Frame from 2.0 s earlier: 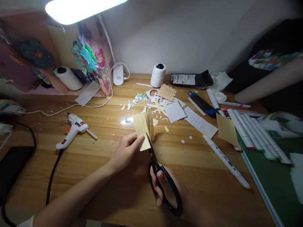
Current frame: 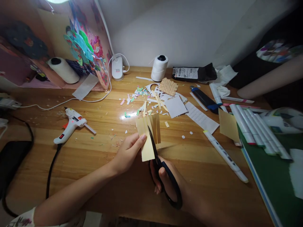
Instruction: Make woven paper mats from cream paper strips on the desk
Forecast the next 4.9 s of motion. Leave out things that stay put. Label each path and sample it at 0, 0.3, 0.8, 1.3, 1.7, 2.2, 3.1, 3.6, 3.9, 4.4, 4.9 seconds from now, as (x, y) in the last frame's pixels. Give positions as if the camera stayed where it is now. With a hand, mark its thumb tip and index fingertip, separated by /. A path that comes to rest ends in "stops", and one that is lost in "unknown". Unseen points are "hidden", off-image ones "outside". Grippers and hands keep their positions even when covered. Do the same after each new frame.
cream paper sheet with slits: (148, 135) (148, 135) (148, 144) (150, 148) (149, 148) (151, 147) (136, 117) (138, 120) (138, 120) (136, 120) (141, 122)
black scissors: (160, 168) (161, 167) (160, 169) (162, 170) (162, 170) (163, 168) (156, 175) (156, 174) (156, 174) (157, 173) (158, 175)
left hand: (146, 136)/(142, 148) (146, 136)/(144, 147) (141, 133)/(135, 146) (144, 135)/(138, 148) (144, 136)/(141, 149) (147, 139)/(147, 151) (136, 127)/(130, 136) (138, 128)/(132, 138) (138, 128)/(133, 138) (138, 127)/(132, 138) (141, 134)/(136, 143)
right hand: (159, 171)/(152, 177) (157, 169)/(153, 176) (158, 172)/(151, 179) (159, 173)/(155, 183) (159, 175)/(153, 182) (163, 171)/(155, 181) (160, 179)/(147, 182) (160, 178)/(148, 181) (160, 177)/(148, 182) (159, 179)/(153, 183) (165, 181)/(151, 183)

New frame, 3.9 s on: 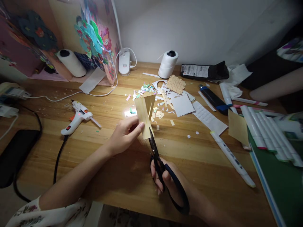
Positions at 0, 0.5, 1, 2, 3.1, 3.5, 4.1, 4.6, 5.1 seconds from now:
cream paper sheet with slits: (144, 115) (143, 115) (148, 118) (151, 122) (151, 129) (154, 133) (155, 136) (156, 139) (156, 144)
black scissors: (161, 170) (161, 169) (163, 171) (164, 168) (164, 169) (164, 167) (166, 165) (166, 167) (166, 168)
left hand: (145, 124)/(138, 133) (144, 123)/(138, 133) (148, 129)/(141, 138) (152, 132)/(144, 144) (148, 129)/(142, 144) (152, 131)/(144, 148) (153, 133)/(146, 148) (146, 127)/(141, 141) (148, 130)/(143, 144)
right hand: (166, 173)/(152, 177) (164, 175)/(156, 179) (171, 177)/(155, 179) (170, 176)/(155, 175) (166, 174)/(157, 177) (164, 170)/(156, 176) (163, 167)/(157, 175) (164, 170)/(154, 175) (164, 172)/(156, 177)

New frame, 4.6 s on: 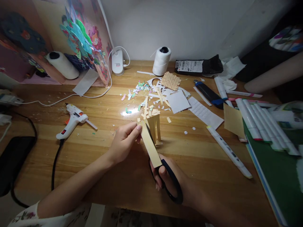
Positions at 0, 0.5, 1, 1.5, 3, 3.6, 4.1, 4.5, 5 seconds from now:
cream paper sheet with slits: (151, 138) (152, 143) (153, 139) (143, 123) (135, 116) stops
black scissors: (162, 165) (163, 166) (165, 163) (160, 168) (155, 172) (155, 171) stops
left hand: (141, 126)/(137, 141) (143, 129)/(139, 144) (147, 130)/(144, 144) (141, 125)/(135, 136) (133, 121)/(128, 130) stops
right hand: (160, 169)/(152, 173) (160, 171)/(154, 176) (160, 165)/(156, 172) (166, 172)/(151, 176) (161, 178)/(151, 183) stops

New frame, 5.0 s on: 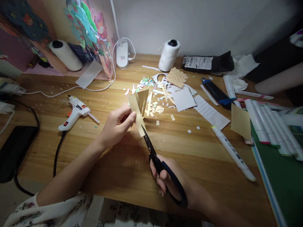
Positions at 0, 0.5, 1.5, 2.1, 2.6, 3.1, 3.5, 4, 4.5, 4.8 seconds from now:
cream paper sheet with slits: (138, 110) (142, 111) (145, 115) (151, 117) (152, 118) (150, 124) (153, 127) (155, 130) (153, 131) (157, 136)
black scissors: (158, 166) (160, 165) (162, 163) (163, 163) (163, 162) (162, 169) (163, 167) (164, 166) (163, 167) (165, 169)
left hand: (136, 115)/(131, 126) (139, 116)/(133, 127) (144, 119)/(138, 130) (148, 126)/(146, 137) (150, 127)/(146, 139) (144, 123)/(142, 133) (148, 126)/(147, 135) (151, 129)/(149, 139) (146, 124)/(141, 135) (148, 126)/(146, 137)
right hand: (163, 173)/(153, 178) (162, 170)/(156, 177) (165, 167)/(158, 175) (171, 170)/(155, 173) (165, 169)/(156, 171) (168, 180)/(155, 176) (167, 176)/(156, 176) (167, 174)/(155, 173) (163, 176)/(157, 175) (166, 177)/(155, 173)

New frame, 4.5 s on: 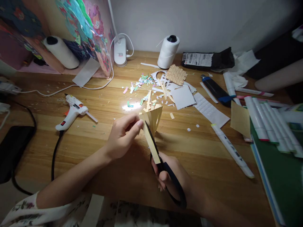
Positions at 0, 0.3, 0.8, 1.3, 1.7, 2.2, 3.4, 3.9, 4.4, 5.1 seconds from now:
cream paper sheet with slits: (151, 129) (155, 134) (155, 137) (156, 137) (156, 137) (142, 133) (168, 136) stops
black scissors: (162, 166) (164, 168) (164, 166) (163, 164) (163, 164) (199, 143) (206, 93) (198, 88) (203, 94) (203, 94)
left hand: (144, 122)/(140, 134) (146, 125)/(144, 136) (148, 127)/(144, 139) (148, 127)/(145, 140) (146, 126)/(142, 139) (132, 116)/(131, 127) (160, 123)/(155, 129) (160, 124)/(155, 126) (159, 121)/(154, 119) (159, 120)/(155, 119)
right hand: (162, 175)/(156, 173) (164, 176)/(154, 172) (164, 175)/(156, 172) (155, 173)/(156, 172) (162, 176)/(155, 172) (197, 135)/(183, 147) (204, 97)/(206, 98) (199, 90)/(204, 85) outside outside

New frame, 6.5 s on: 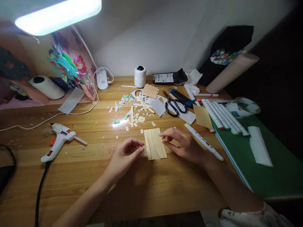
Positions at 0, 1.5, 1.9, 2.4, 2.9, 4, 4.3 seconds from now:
cream paper sheet with slits: (155, 144) (164, 158) (165, 160) (162, 152) (165, 155) stops
piece of clear tape: (157, 136) (174, 115) (172, 129) (171, 129) (165, 135) (162, 136) (161, 136)
left hand: (145, 149)/(144, 148) (153, 168)/(166, 156) (161, 175)/(169, 160) (156, 166)/(165, 153) (168, 180)/(168, 157) (152, 134)/(150, 136) (152, 135)/(150, 137)
right hand: (165, 143)/(160, 137) (182, 118)/(184, 118) (175, 125)/(176, 124) (174, 126)/(176, 125) (168, 130)/(170, 129) (170, 130)/(171, 132) (168, 132)/(170, 133)

